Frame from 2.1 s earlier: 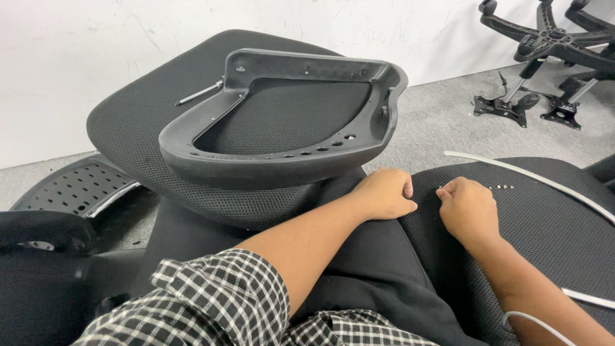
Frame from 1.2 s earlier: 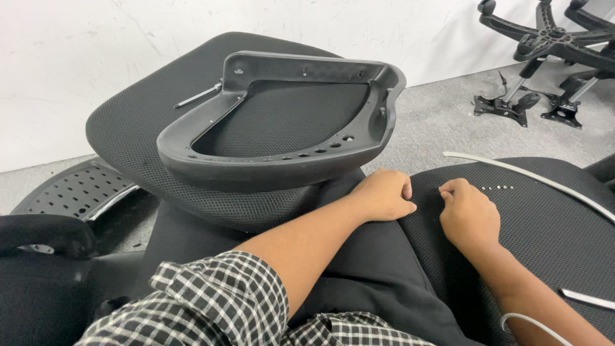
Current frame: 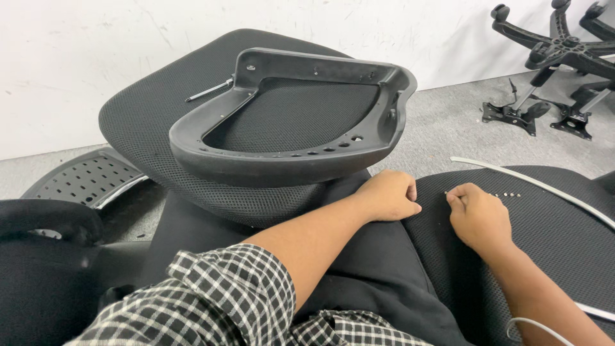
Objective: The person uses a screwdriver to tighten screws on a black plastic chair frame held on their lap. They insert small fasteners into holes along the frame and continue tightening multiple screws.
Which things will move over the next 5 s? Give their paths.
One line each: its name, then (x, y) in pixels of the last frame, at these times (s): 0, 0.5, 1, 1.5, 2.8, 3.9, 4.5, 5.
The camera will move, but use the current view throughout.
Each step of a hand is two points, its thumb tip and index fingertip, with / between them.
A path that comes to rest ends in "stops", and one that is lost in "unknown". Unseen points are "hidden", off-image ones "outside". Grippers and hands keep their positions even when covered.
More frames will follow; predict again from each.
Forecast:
black plastic chair armrest frame: (294, 165) (294, 165) (294, 165) (294, 165) (294, 165) (298, 176) (289, 179) (290, 178)
small silver screw: (447, 193) (447, 179) (448, 161) (448, 140) (235, 98) (242, 127) (214, 131) (213, 134)
left hand: (416, 209)/(408, 201) (440, 209)/(440, 190) (449, 198)/(444, 175) (451, 143)/(450, 154) (230, 97)/(234, 104) (239, 144)/(234, 143) (229, 146)/(219, 128) (228, 146)/(217, 131)
right hand: (450, 196)/(455, 197) (446, 197)/(461, 202) (457, 192)/(453, 187) (449, 143)/(444, 145) (238, 102)/(236, 100) (247, 128)/(246, 128) (223, 130)/(220, 126) (231, 135)/(220, 132)

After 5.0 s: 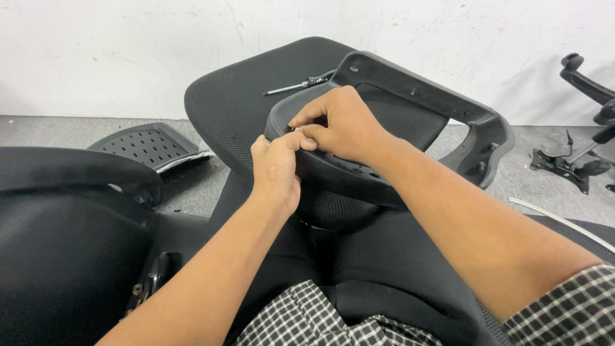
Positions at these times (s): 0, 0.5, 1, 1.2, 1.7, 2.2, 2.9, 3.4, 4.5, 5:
black plastic chair armrest frame: (363, 184) (359, 185) (356, 184) (355, 185) (356, 187) (357, 186) (367, 186) (369, 189) (375, 187) (375, 191)
left hand: (307, 142)/(294, 126) (307, 142)/(294, 128) (306, 140)/(294, 128) (305, 140)/(294, 129) (305, 142)/(291, 129) (305, 142)/(287, 130) (307, 143)/(289, 132) (307, 140)/(303, 136) (305, 141)/(293, 137) (311, 146)/(296, 139)
right hand: (307, 132)/(297, 127) (298, 130)/(294, 127) (298, 130)/(295, 130) (297, 130)/(294, 129) (298, 130)/(296, 130) (299, 132)/(294, 127) (297, 129)/(296, 133) (294, 130)/(295, 127) (307, 94)/(300, 82) (322, 96)/(313, 87)

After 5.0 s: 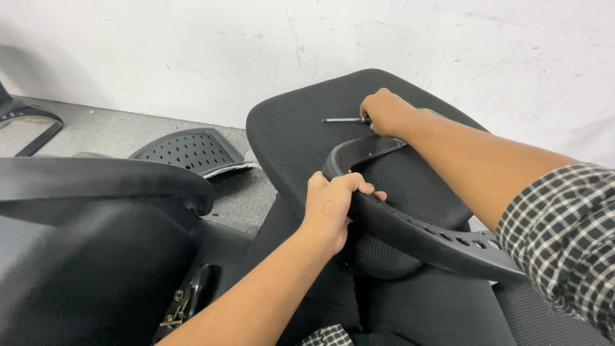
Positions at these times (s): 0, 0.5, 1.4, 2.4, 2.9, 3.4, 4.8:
black-handled screwdriver: (368, 119) (363, 93) (409, 170) (451, 143) (443, 148) (443, 149) (423, 117)
left hand: (364, 183)/(347, 172) (363, 181)/(349, 171) (361, 175)/(361, 171) (360, 176)/(358, 172) (363, 177)/(364, 172) (361, 176)/(363, 171) (358, 177)/(363, 176)
right hand: (373, 127)/(366, 117) (362, 104)/(356, 82) (405, 185)/(397, 152) (459, 116)/(481, 112) (446, 124)/(469, 119) (448, 125)/(471, 120) (456, 72)/(463, 39)

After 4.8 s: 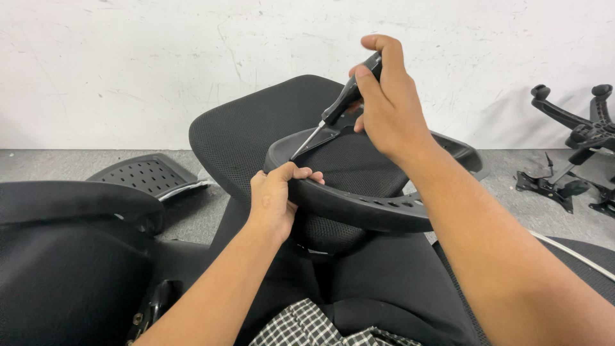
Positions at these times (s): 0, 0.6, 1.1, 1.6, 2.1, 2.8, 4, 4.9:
black-handled screwdriver: (338, 107) (333, 100) (332, 100) (332, 101) (327, 102) (327, 103) (326, 98) (330, 102)
left hand: (300, 170)/(305, 169) (300, 169)/(305, 170) (300, 169)/(305, 169) (301, 166)/(301, 166) (300, 166)/(295, 165) (307, 158)/(300, 163) (310, 158)/(303, 162) (301, 165)/(297, 165)
right hand: (361, 68)/(364, 40) (345, 59)/(359, 22) (365, 61)/(359, 39) (349, 56)/(355, 31) (356, 67)/(358, 34) (361, 58)/(357, 33) (349, 58)/(355, 26) (350, 52)/(355, 26)

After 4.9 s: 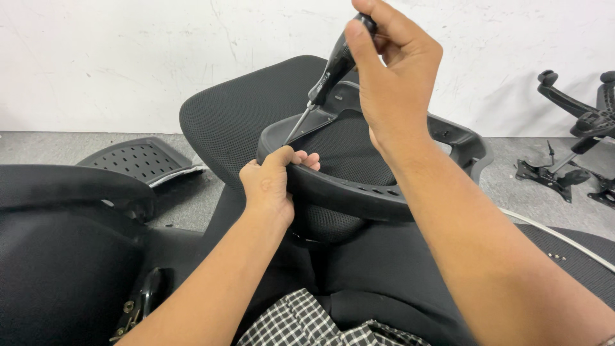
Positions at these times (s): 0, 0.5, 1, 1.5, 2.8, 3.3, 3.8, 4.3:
right hand: (349, 29)/outside (354, 36)/(350, 10) (345, 35)/(346, 4) (332, 34)/(341, 11) (345, 20)/(336, 5) (333, 17)/outside (339, 25)/(339, 3) (349, 40)/outside

